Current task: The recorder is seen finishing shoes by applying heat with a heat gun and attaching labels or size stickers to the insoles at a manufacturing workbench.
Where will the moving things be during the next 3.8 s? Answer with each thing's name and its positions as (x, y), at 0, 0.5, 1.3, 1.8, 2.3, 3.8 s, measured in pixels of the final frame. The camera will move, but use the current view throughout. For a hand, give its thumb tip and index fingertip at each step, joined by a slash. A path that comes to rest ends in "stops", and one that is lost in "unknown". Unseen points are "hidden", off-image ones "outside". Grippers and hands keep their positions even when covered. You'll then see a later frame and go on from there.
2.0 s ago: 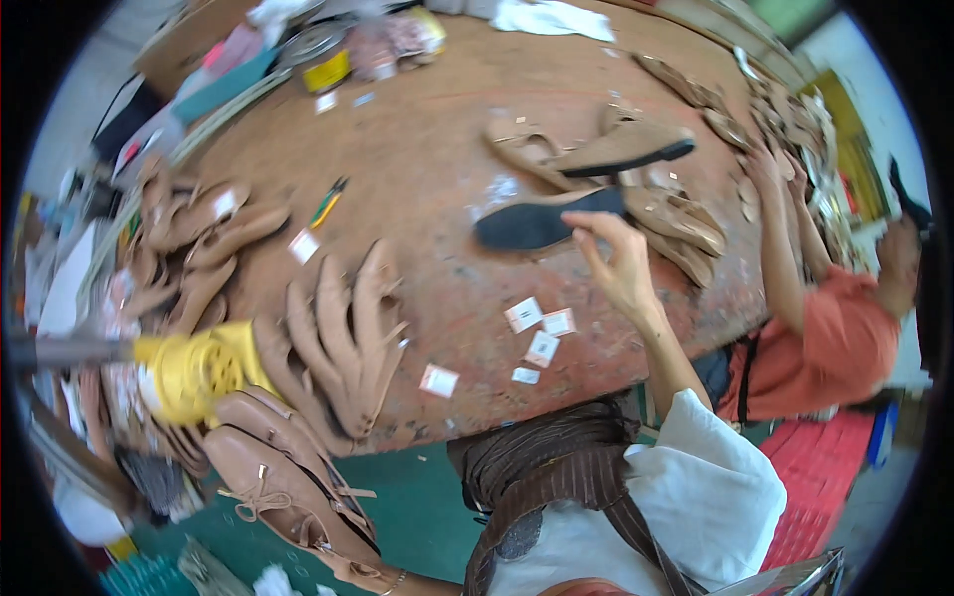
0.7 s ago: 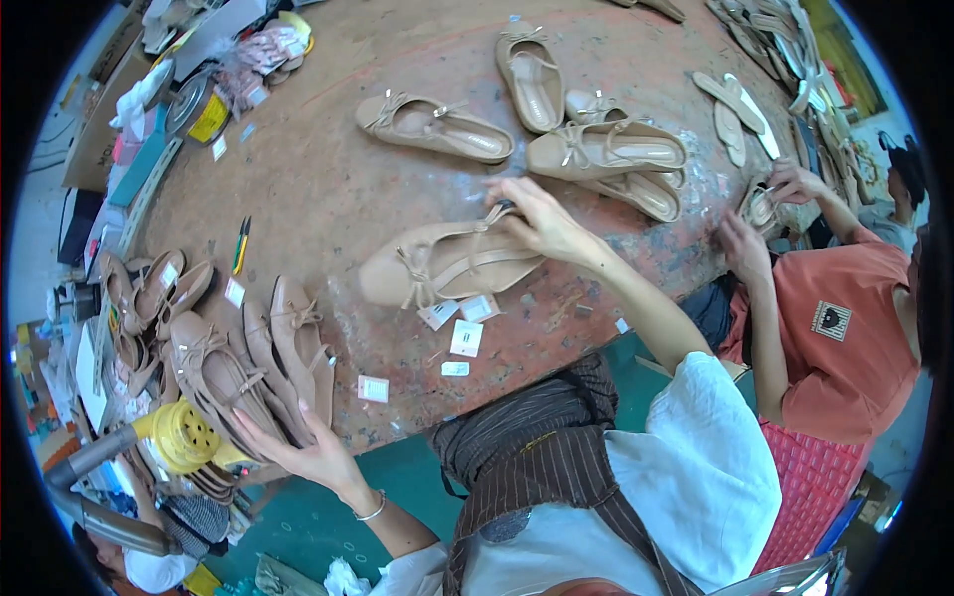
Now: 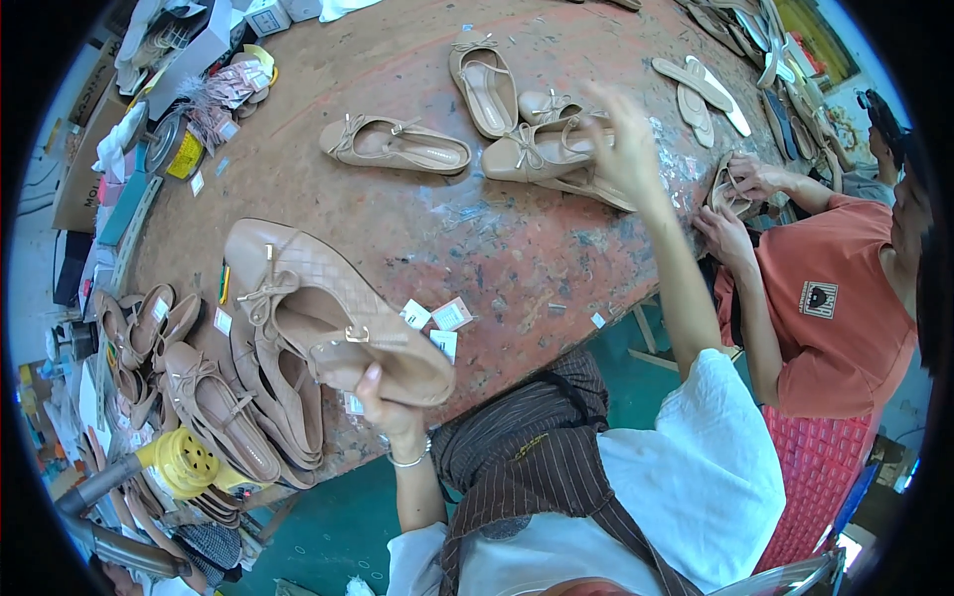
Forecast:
beige flat shoe with bow: (340, 313) (352, 348) (292, 411) (302, 530) (288, 563) (271, 573)
beige flat shoe with bow: hidden hidden (330, 366) (290, 494) (281, 548) (260, 549)
beige flat shoe with bow: (589, 188) (559, 165) (450, 212) (298, 421) (274, 502) hidden
beige flat shoe with bow: (549, 152) (581, 134) (467, 153) (266, 387) (246, 495) hidden
left hand: (363, 369)/(363, 330) (358, 417)/(363, 370) (390, 428)/(321, 412) (331, 552)/(325, 531) outside/(293, 582) (298, 564)/(295, 548)
right hand: (586, 121)/(587, 85) (612, 169)/(622, 158) (512, 286)/(503, 248) (349, 458)/(318, 430) (301, 519)/(284, 505) (291, 560)/(267, 549)

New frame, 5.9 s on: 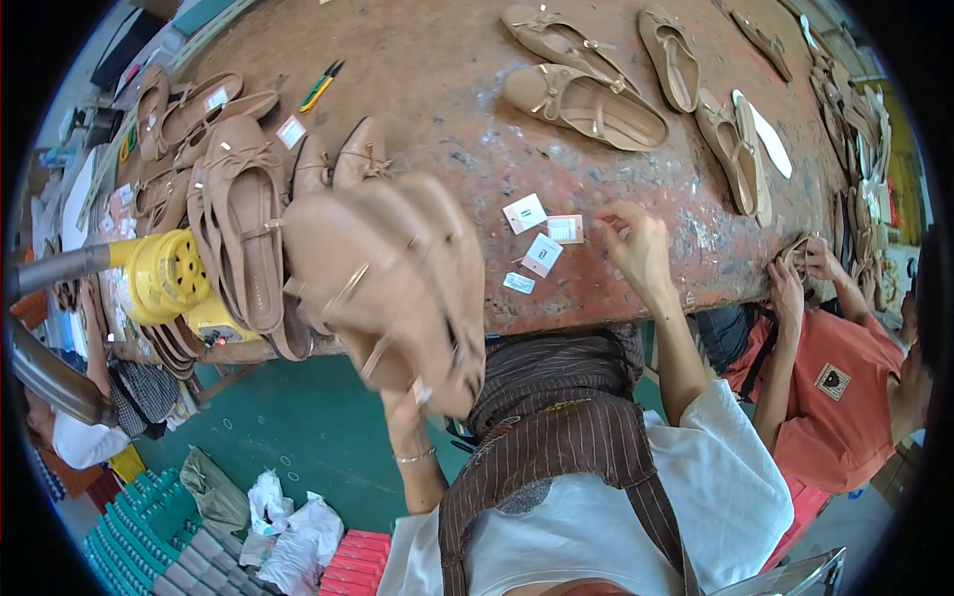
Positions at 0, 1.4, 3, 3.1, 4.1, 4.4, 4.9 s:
beige flat shoe with bow: (365, 291) hidden (452, 238) stops
beige flat shoe with bow: (400, 268) hidden hidden hidden (538, 232) stops
beige flat shoe with bow: (432, 268) hidden hidden hidden hidden hidden (508, 195)
beige flat shoe with bow: (459, 276) (468, 247) (517, 229) (519, 228) (543, 231) (552, 219) (562, 225)
white paper hang tag: (541, 255) (541, 255) hidden hidden (585, 305) (559, 267) (577, 271)
left hand: (426, 349)/(394, 315) (460, 295)/(456, 282) (509, 267)/(508, 255) (512, 269)/(510, 258) (519, 242)/(523, 240) (533, 244)/(545, 225) (554, 259)/(581, 216)
right hand: (602, 223)/(602, 215) (566, 242)/(566, 234) (531, 267)/(530, 262) (533, 270)/(530, 264) (584, 291)/(572, 276) (556, 247)/(557, 241) (575, 252)/(576, 248)

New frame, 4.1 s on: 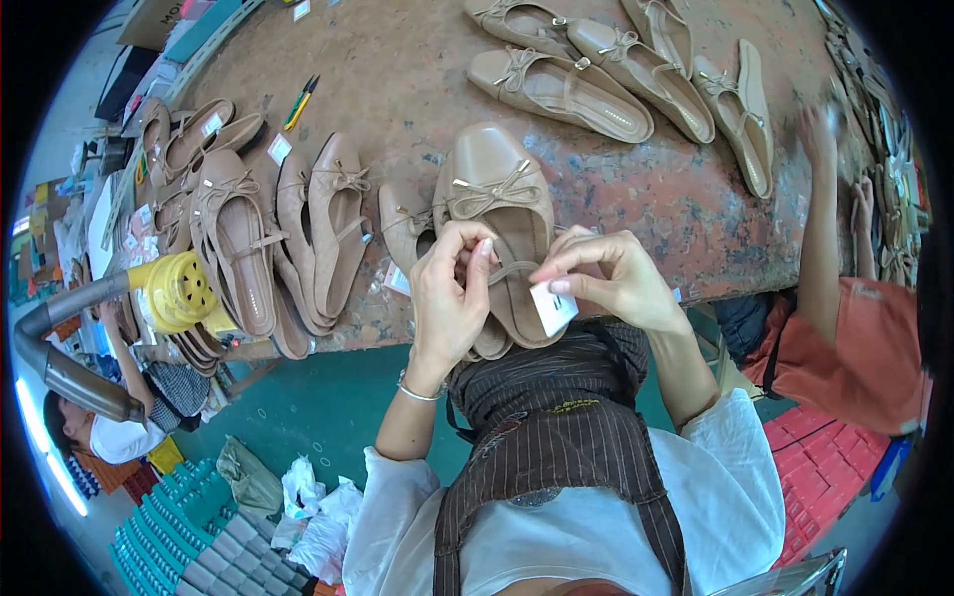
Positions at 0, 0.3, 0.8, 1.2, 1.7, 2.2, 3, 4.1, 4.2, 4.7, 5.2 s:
beige flat shoe with bow: hidden hidden (472, 195) (472, 195) (472, 195) (472, 195) (559, 255) (573, 252) stops
beige flat shoe with bow: (507, 231) (519, 217) (532, 222) (531, 222) (514, 230) (116, 229) hidden hidden hidden hidden hidden
white paper hang tag: (553, 307) (530, 266) (549, 270) (553, 277) (533, 254) hidden hidden hidden hidden hidden hidden
left hand: (485, 242)/(489, 240) (500, 244)/(512, 224) (524, 259)/(547, 213) (528, 258)/(549, 209) (517, 274)/(459, 216) (96, 260)/(89, 257) (517, 285)/(535, 272) (539, 276)/(543, 255) (538, 274)/(541, 255) (548, 275)/(546, 267) (552, 276)/(543, 268)
right hand: (550, 293)/(537, 277) (523, 247)/(526, 240) (549, 249)/(550, 245) (548, 256)/(549, 245) (608, 230)/(606, 215) (584, 241)/(588, 232) (670, 205)/(648, 190) (570, 261)/(568, 259) (569, 261)/(567, 259) (568, 263)/(565, 259) (598, 262)/(594, 256)

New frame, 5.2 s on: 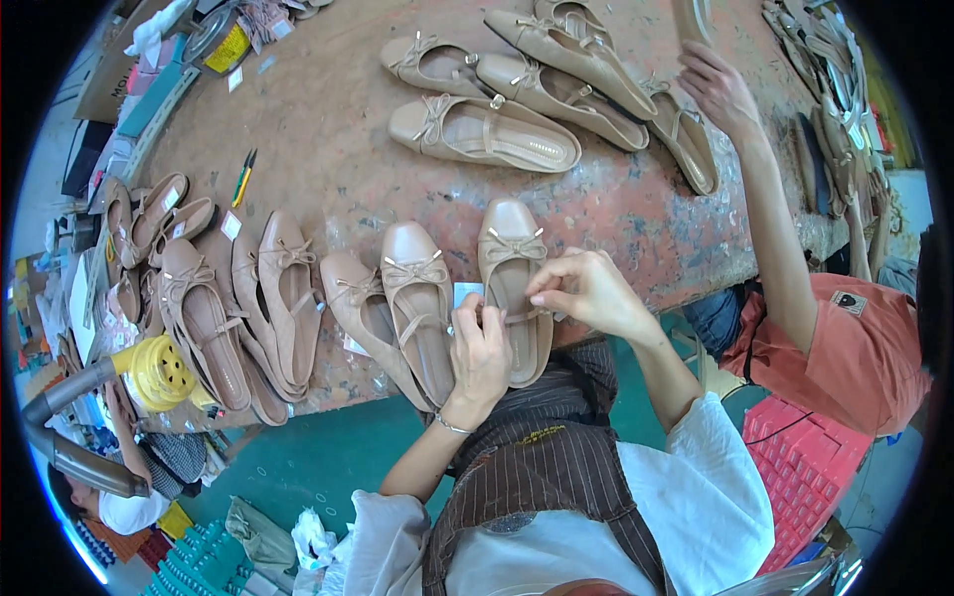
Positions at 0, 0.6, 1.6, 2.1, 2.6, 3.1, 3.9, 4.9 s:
beige flat shoe with bow: (516, 291) (515, 293) (517, 293) (229, 219) (181, 231) (182, 218) (182, 218) hidden
stack of beige flat shoes: hidden (705, 117) (705, 117) (702, 89) (677, 127) (467, 191) (388, 297) (229, 453)
white paper hang tag: hidden (519, 313) (513, 299) (235, 224) hidden hidden hidden hidden
left hand: (501, 316)/(490, 311) (477, 286)/(483, 286) (495, 312)/(472, 273) (206, 304)/(166, 283) (222, 250)/(183, 217) (476, 256)/(439, 210) (387, 357)/(382, 309) (345, 514)/(272, 468)
right hand: (541, 298)/(537, 292) (513, 301)/(509, 295) (561, 234)/(572, 203) (739, 136)/(738, 128) (705, 164)/(723, 165) (688, 163)/(702, 134) (703, 158)/(706, 149) (324, 421)/(263, 408)

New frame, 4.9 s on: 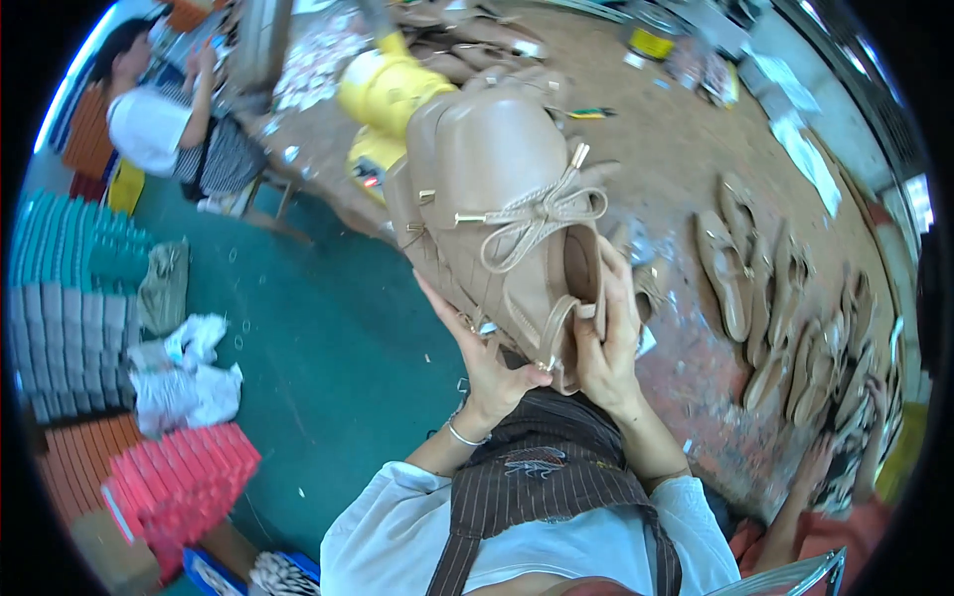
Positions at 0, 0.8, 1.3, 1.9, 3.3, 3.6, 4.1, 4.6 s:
stack of beige flat shoes: (504, 223) (300, 208) (265, 177) (301, 231) (298, 269) (449, 196) outside hidden
left hand: (549, 382)/(416, 274) (289, 240)/(304, 226) (254, 211)/(280, 175) (335, 257)/(271, 288) (344, 324)/(346, 301) (440, 317)/(434, 279) outside (493, 43)/(497, 19)
right hand: (580, 305)/(589, 247) (527, 266)/(516, 259) (545, 264)/(537, 257) (358, 261)/(355, 236) (373, 318)/(364, 250) (602, 328)/(593, 287) (764, 391)/(770, 392) (796, 405)/(797, 423)

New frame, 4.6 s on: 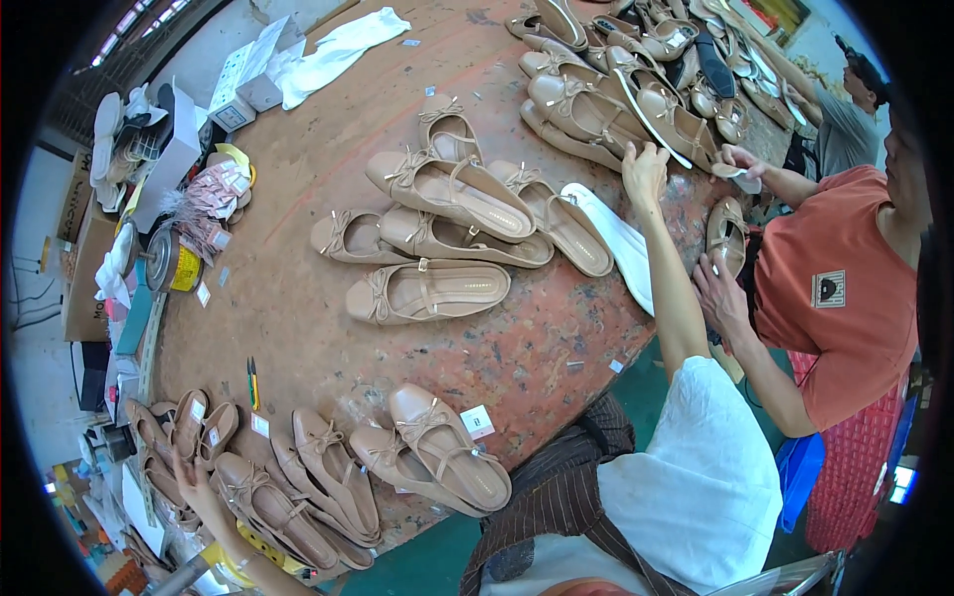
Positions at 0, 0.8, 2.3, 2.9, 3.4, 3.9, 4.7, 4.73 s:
stack of beige flat shoes: (584, 119) (420, 229) outside outside outside outside outside outside
left hand: (196, 461)/(174, 445) (374, 459)/(328, 380) outside outside outside outside outside outside
right hand: (623, 148)/(646, 145) (474, 300)/(462, 263) (384, 580)/(351, 551) (339, 589)/outside outside outside (349, 466)/(341, 462) (349, 456)/(342, 453)

